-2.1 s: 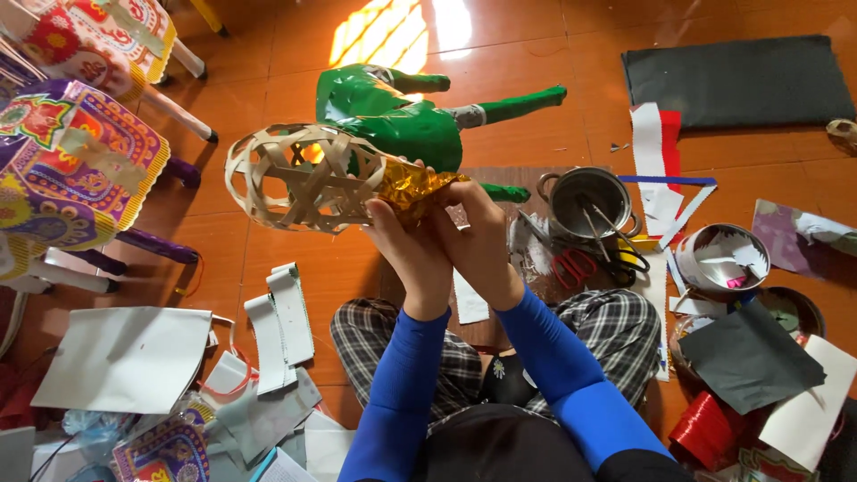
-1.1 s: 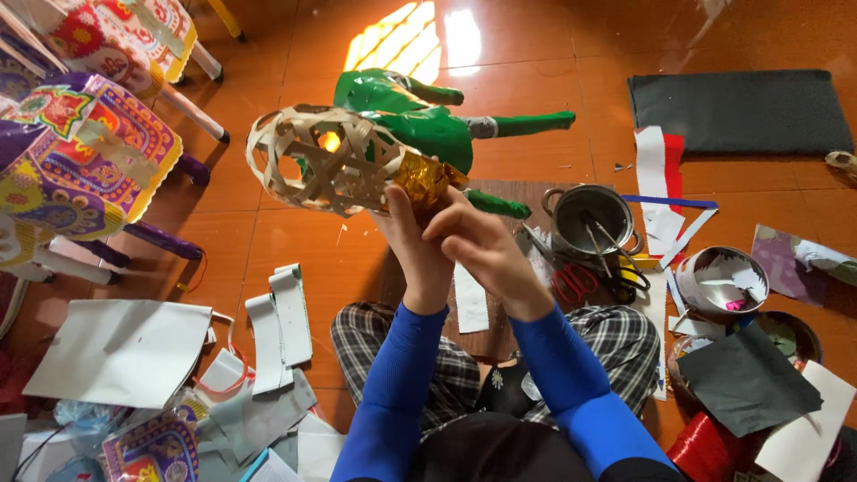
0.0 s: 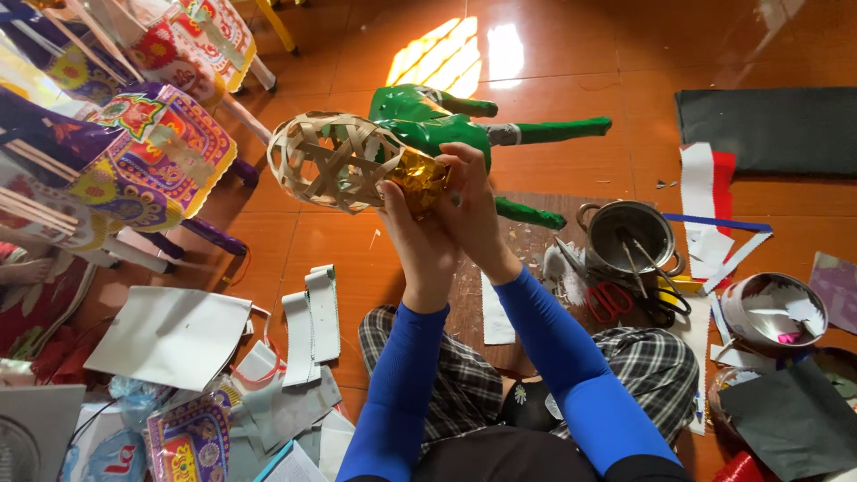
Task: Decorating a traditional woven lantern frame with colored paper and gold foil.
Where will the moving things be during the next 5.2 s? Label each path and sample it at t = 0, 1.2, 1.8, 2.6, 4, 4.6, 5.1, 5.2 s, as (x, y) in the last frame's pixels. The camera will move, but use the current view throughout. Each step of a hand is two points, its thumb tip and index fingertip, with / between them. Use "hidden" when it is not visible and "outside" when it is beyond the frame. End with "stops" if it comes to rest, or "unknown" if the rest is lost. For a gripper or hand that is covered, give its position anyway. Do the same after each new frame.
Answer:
green horse frame with woven head and gold foil muzzle: (408, 145) (401, 145) (408, 143) (411, 142) (496, 66) (528, 73) (530, 100) (518, 105)
left hand: (380, 188)/(391, 160) (367, 192)/(396, 161) (393, 189)/(428, 168) (405, 190)/(415, 156) (492, 49)/(509, 35) (529, 67)/(533, 47) (496, 89)/(512, 61) (473, 91)/(514, 71)
right hand: (428, 189)/(446, 146) (442, 200)/(444, 185) (444, 180)/(435, 136) (432, 184)/(424, 131) (516, 77)/outside (631, 91)/(676, 32) outside outside

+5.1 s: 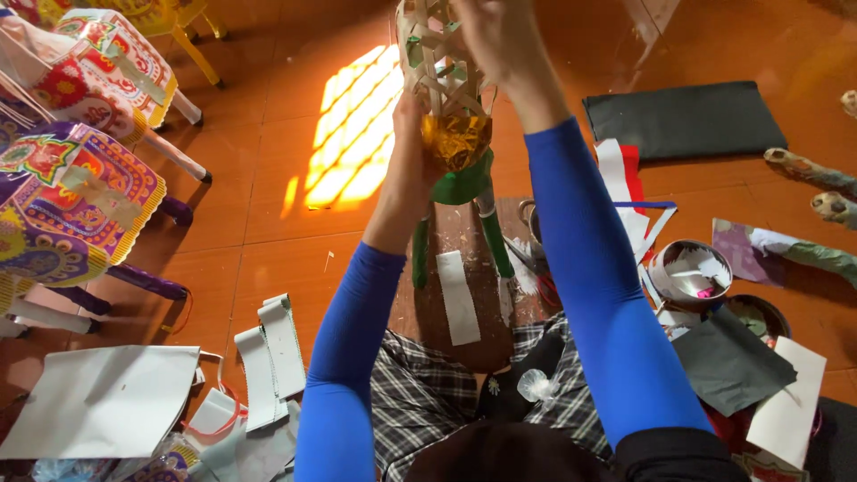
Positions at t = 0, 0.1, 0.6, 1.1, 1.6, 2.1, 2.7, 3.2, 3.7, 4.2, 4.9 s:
green horse frame with woven head and gold foil muzzle: (453, 114) (443, 119) (444, 120) (449, 131) (446, 134) (445, 143) (454, 164) (461, 199) (442, 183) (439, 176) (428, 75)
left hand: (418, 104)/(429, 78) (398, 108)/(433, 86) (407, 137)/(429, 114) (453, 169)/(462, 155) (446, 168)/(454, 151) (450, 176)/(458, 167) (425, 293)/(422, 286) (427, 245)/(393, 214) (415, 237)/(395, 208) (422, 244)/(397, 212) (455, 334)/(447, 333)
right hand: outside outside (499, 22)/(487, 10) (469, 176)/(467, 161) (472, 182)/(470, 175) (465, 185)/(459, 172) (472, 347)/(466, 333) (477, 239)/(476, 221) (467, 229)/(474, 209) (475, 241)/(482, 220) (511, 330)/(510, 323)

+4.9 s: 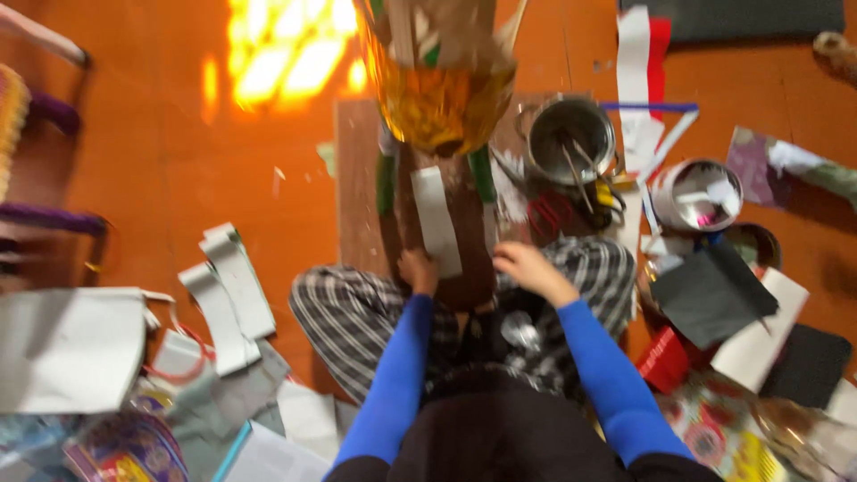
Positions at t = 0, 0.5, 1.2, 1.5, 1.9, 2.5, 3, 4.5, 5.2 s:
green horse frame with woven head and gold foil muzzle: (435, 80) (435, 80) (435, 80) (435, 80) (435, 80) (435, 80) outside outside outside
white paper strip with zigzag edge: (437, 221) (445, 238) (457, 193) (518, 35) outside outside outside outside hidden
left hand: (430, 257)/(422, 256) (438, 239)/(435, 234) (375, 180)/(386, 143) (327, 40)/outside outside outside outside outside outside
right hand: (495, 263)/(494, 254) (473, 254)/(469, 250) (440, 125)/(390, 122) (492, 19)/(428, 16) outside outside outside outside outside

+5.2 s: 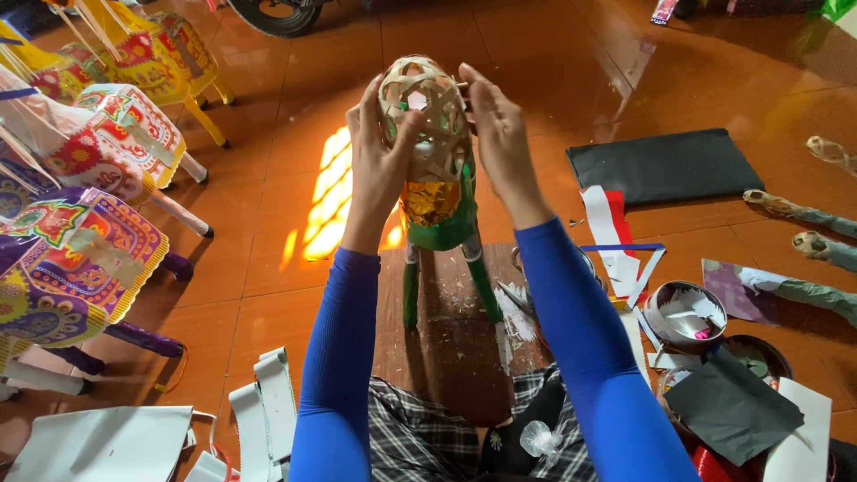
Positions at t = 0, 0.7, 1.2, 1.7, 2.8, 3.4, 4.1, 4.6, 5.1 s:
green horse frame with woven head and gold foil muzzle: (431, 171) (448, 197) (444, 227) stops
white paper strip with zigzag edge: (250, 431) (250, 431) (250, 431) (250, 431) (250, 431) (225, 469) (198, 480) (265, 419) (433, 373)
left hand: (420, 116)/(377, 76) (391, 129)/(376, 96) (383, 251)/(371, 243) (439, 390)/(437, 390) outside outside outside (329, 448)/(330, 428) (425, 388)/(448, 381)

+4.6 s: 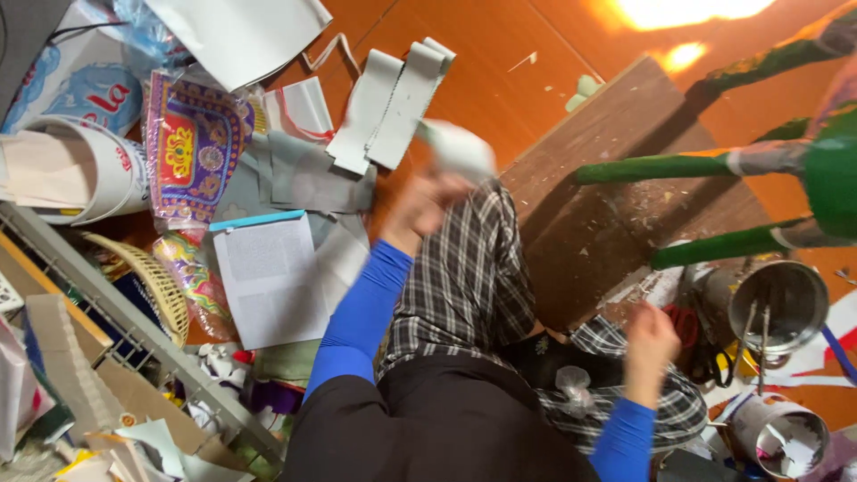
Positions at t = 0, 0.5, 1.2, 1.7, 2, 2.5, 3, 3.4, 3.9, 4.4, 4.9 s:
white paper strip with zigzag edge: (458, 150) (596, 287) (659, 270) (663, 275) (661, 289) (641, 316) (680, 336) (637, 289) (620, 285) (608, 291) (614, 293)
red-handled scissors: (680, 319) (680, 319) (686, 293) (673, 391) (677, 389) (643, 369) (684, 346) (578, 333) (666, 377) (723, 398) (717, 407)
left hand: (448, 185)/(461, 169) (571, 235)/(588, 245) (635, 244)/(653, 220) (644, 265)/(656, 231) (645, 275)/(662, 242) (605, 305)/(625, 287) (583, 275)/(584, 268) (606, 257)/(612, 258) (604, 259)/(605, 262) (585, 269)/(588, 267) (592, 265)/(589, 270)
right hand: (640, 309)/(637, 301) (587, 289)/(580, 291) (676, 309)/(713, 289) (691, 424)/(636, 374) (704, 442)/(628, 379) (648, 381)/(613, 373) (640, 335)/(672, 329) (566, 344)/(578, 324) (654, 396)/(613, 352) (722, 425)/(641, 371) (709, 442)/(633, 383)

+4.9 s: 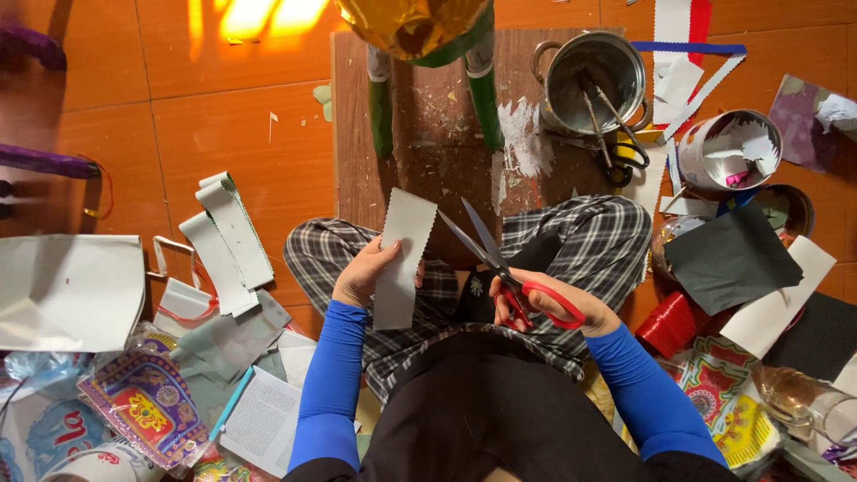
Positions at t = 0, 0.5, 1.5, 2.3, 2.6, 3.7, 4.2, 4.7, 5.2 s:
white paper strip with zigzag edge: (403, 257) (423, 269) (396, 229) (413, 225) (433, 277) hidden (449, 182) (437, 176) (439, 174)
red-handled scissors: (503, 273) (511, 281) (522, 156) (529, 183) stops
thin glue brush: (597, 129) (597, 129) (597, 129) (597, 129) (597, 129) (603, 125) (566, 134) (543, 191) (418, 157)
left hand: (398, 241)/(413, 240) (424, 268)/(435, 268) (397, 212)/(415, 212) (421, 206)/(436, 208) (464, 229)/(437, 184) (452, 219)/(447, 214) (431, 204)/(429, 204) (436, 202)/(434, 202) (442, 203)/(440, 200)
right hand: (539, 295)/(489, 294) (543, 284)/(493, 302) (528, 131)/(524, 120) (535, 147)/(551, 126) (437, 208)/(442, 180) (594, 135)/(594, 129) (561, 166)/(563, 154) (566, 198)/(546, 198) (472, 183)/(460, 164)

